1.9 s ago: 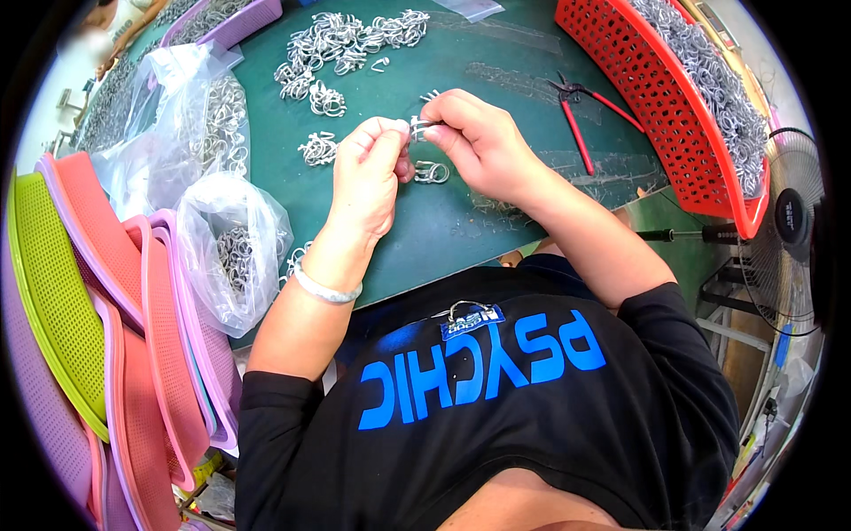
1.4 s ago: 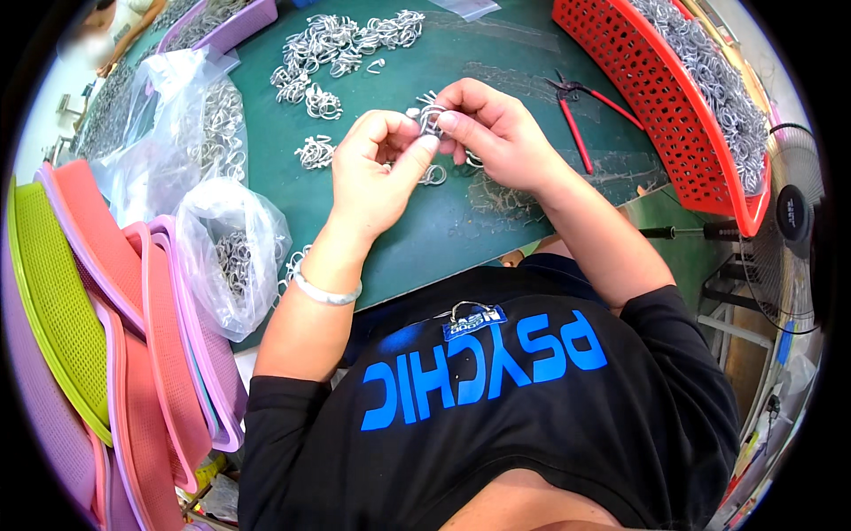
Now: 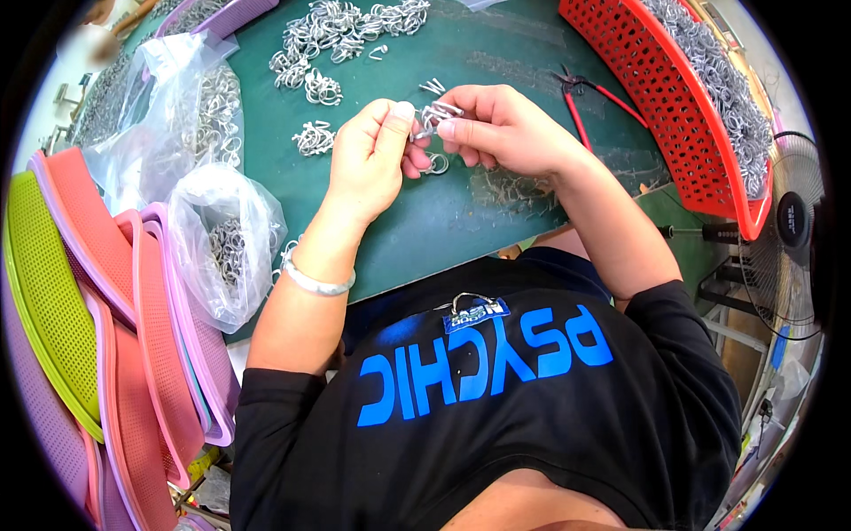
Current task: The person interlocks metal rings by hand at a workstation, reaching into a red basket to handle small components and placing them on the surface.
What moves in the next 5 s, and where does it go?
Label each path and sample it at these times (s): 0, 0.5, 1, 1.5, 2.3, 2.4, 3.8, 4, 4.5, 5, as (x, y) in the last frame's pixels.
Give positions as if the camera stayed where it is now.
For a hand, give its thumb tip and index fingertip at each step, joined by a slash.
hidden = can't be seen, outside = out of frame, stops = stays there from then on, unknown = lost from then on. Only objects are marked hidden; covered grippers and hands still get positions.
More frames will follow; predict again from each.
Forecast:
interlocked silver ring cluster: (433, 119) (452, 129) (494, 152) (485, 145) (473, 119) (473, 118) (435, 104) (431, 104) (433, 113) (419, 108)
left hand: (408, 108)/(418, 131) (434, 133)/(436, 134) (482, 173)/(479, 159) (463, 160)/(461, 159) (452, 136)/(449, 134) (451, 135)/(448, 133) (417, 119)/(419, 124) (412, 117)/(418, 123) (405, 111)/(421, 116) (384, 107)/(410, 116)
right hand: (440, 133)/(432, 132) (460, 149)/(449, 140) (505, 169)/(485, 164) (498, 141)/(485, 167) (476, 134)/(478, 149) (475, 132)/(479, 147) (446, 132)/(444, 132) (447, 126)/(442, 116) (450, 108)/(431, 96) (447, 96)/(431, 87)

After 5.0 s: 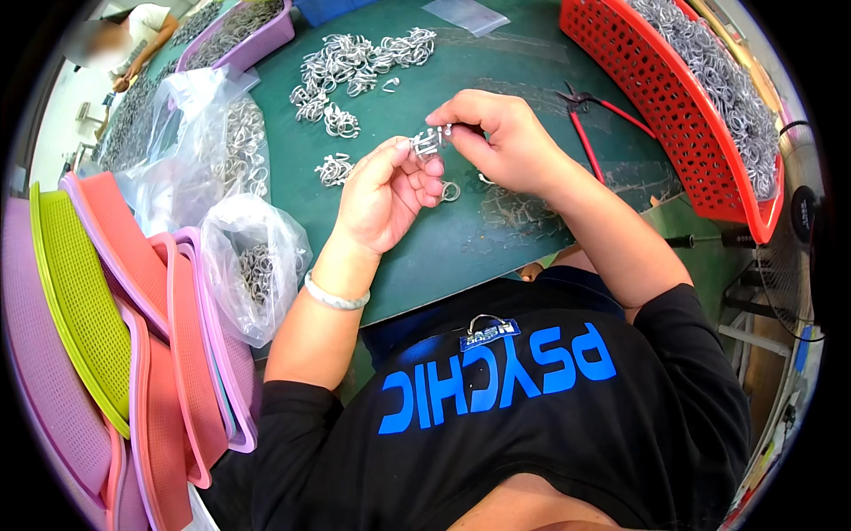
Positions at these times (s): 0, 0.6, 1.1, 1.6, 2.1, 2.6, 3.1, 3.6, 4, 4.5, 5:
left hand: (396, 141)/(420, 149) (390, 136)/(406, 145) (418, 149)/(419, 137) (427, 159)/(421, 146) (435, 173)/(425, 154) (436, 179)/(430, 160) (439, 174)/(421, 130) (422, 162)/(414, 142) (418, 164)/(412, 145) (439, 173)/(420, 142) (438, 168)/(426, 155)
right hand: (452, 128)/(437, 120) (442, 128)/(441, 122) (444, 132)/(444, 126) (447, 134)/(446, 130) (452, 136)/(448, 128) (460, 135)/(451, 128) (457, 136)/(449, 127) (462, 135)/(454, 129) (459, 147)/(451, 124) (462, 145)/(456, 122) (461, 156)/(455, 134)

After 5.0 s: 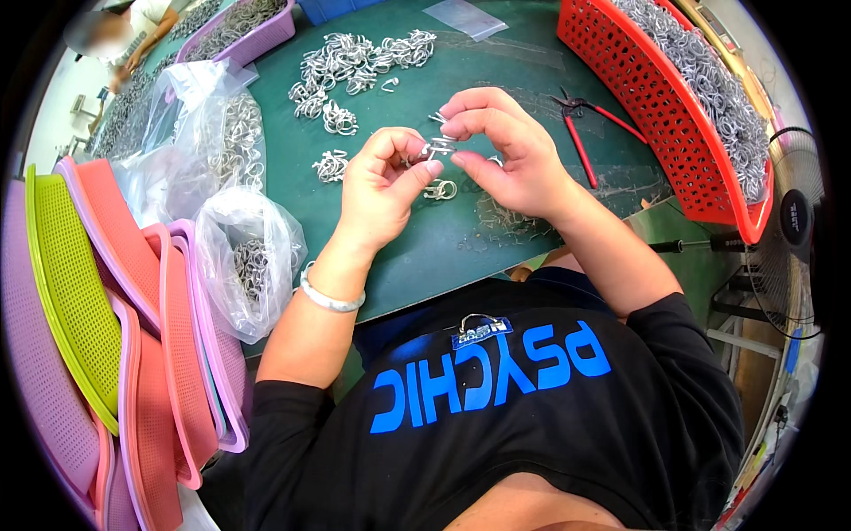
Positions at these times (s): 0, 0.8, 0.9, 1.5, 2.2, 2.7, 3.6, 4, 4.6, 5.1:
interlocked silver ring cluster: (439, 147) (439, 146) (438, 146) (418, 128) (438, 142) (439, 152) (420, 137) (424, 139) (429, 155) (422, 160)
left hand: (436, 166)/(426, 152) (439, 170)/(426, 157) (439, 168)/(427, 156) (398, 137)/(403, 138) (420, 156)/(423, 126) (429, 158)/(430, 151) (417, 147)/(415, 140) (428, 156)/(421, 142) (441, 173)/(429, 143) (441, 171)/(426, 134)
right hand: (461, 154)/(457, 132) (464, 159)/(466, 144) (464, 157)/(462, 142) (436, 155)/(443, 147) (450, 135)/(449, 141) (448, 140)/(447, 151) (445, 132)/(447, 121) (447, 140)/(446, 121) (457, 140)/(448, 118) (449, 159)/(442, 136)

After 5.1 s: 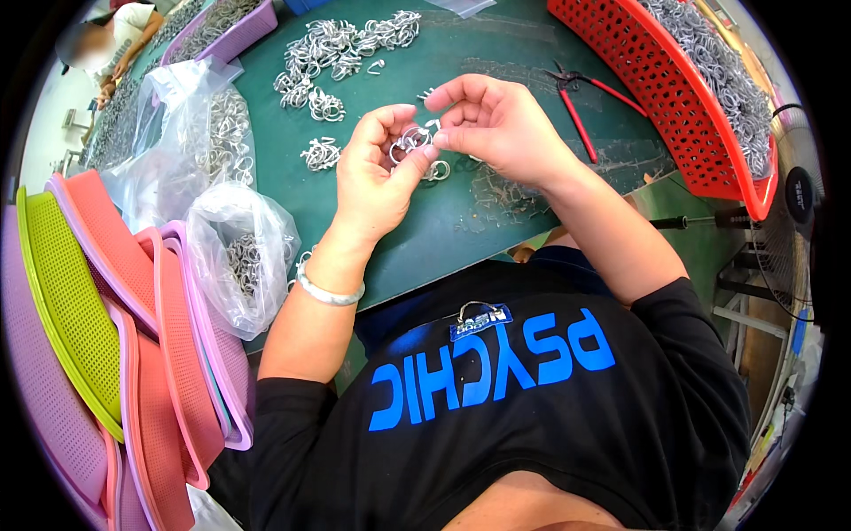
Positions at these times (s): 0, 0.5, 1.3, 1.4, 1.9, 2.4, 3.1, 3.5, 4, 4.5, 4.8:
interlocked silver ring cluster: (414, 141) (415, 135) (427, 157) (428, 150) (443, 167) (445, 160) (438, 146) (440, 148) (439, 149) (388, 138) (401, 138)
small silver open ring: hidden hidden hidden hidden hidden hidden hidden hidden hidden (467, 91) (500, 107)
left hand: (434, 151)/(416, 113) (429, 143)/(408, 108) (447, 166)/(432, 137) (441, 163)/(435, 133) (434, 156)/(446, 151) (445, 158)/(454, 160) (446, 157)/(437, 157) (443, 162)/(437, 158) (431, 147)/(438, 151) (371, 127)/(393, 128) (388, 130)/(404, 127)
right hand: (441, 138)/(433, 115) (439, 135)/(431, 133) (452, 156)/(453, 165) (458, 153)/(455, 161) (464, 160)/(466, 170) (464, 156)/(477, 167) (457, 140)/(469, 153) (452, 141)/(463, 151) (452, 136)/(468, 140) (475, 105)/(489, 104) (510, 104)/(509, 115)

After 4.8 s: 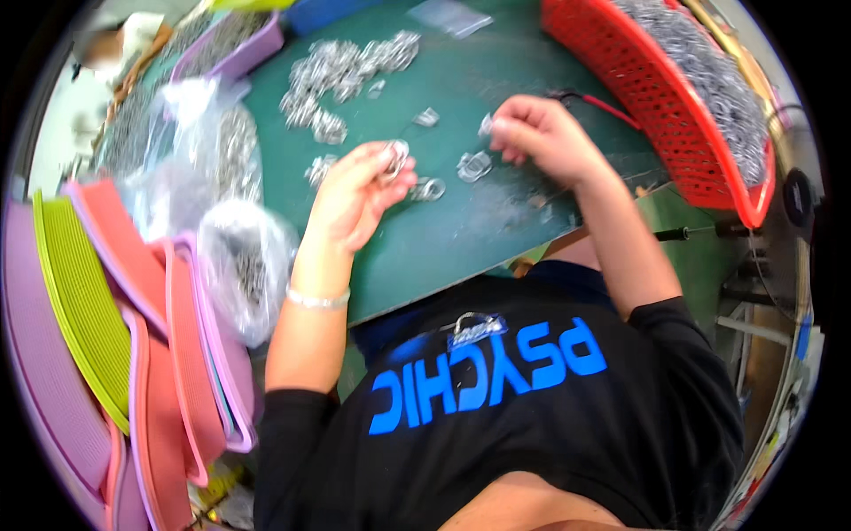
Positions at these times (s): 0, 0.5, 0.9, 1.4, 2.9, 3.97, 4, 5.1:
interlocked silver ring cluster: (394, 159) (557, 29) hidden hidden hidden hidden hidden hidden
small silver open ring: (487, 126) (477, 133) (474, 134) (493, 122) hidden (436, 155) stops
small tangle of silver rings: (473, 166) (473, 166) (473, 166) (473, 166) (474, 166) (462, 187) (461, 189) (438, 218)
left hand: (381, 152)/(397, 148) (557, 20)/(558, 22) outside (372, 160)/(377, 145) (463, 180)/(460, 164) (450, 178)/(459, 185) (448, 178)/(458, 186) (414, 206)/(426, 208)
right hand: (496, 123)/(497, 133) (487, 144)/(494, 139) (492, 147)/(496, 137) (501, 135)/(506, 134) (485, 166)/(478, 147) (490, 162)/(472, 158) (491, 162)/(472, 158) (475, 200)/(434, 157)

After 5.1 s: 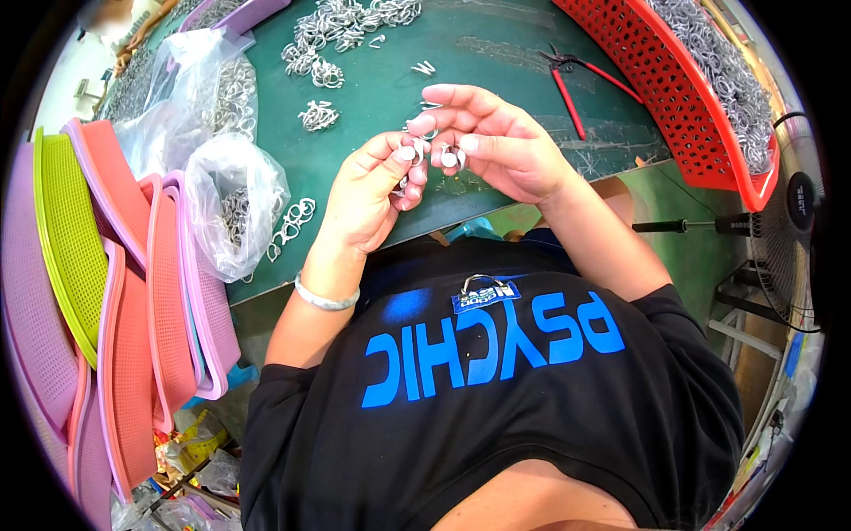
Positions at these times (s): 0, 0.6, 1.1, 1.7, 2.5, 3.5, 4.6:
small tangle of silver rings: (428, 154) (410, 150) (412, 158) (341, 106) hidden hidden hidden
left hand: (406, 145)/(418, 149) (396, 144)/(413, 141) (385, 135)/(414, 118) (308, 85)/(333, 79) (178, 34)/(167, 33) outside (328, 51)/(323, 54)
right hand: (467, 139)/(429, 97) (456, 134)/(431, 82) (441, 146)/(415, 118) (478, 135)/(460, 108) (487, 135)/(476, 113) (483, 146)/(473, 125) (483, 141)/(474, 125)

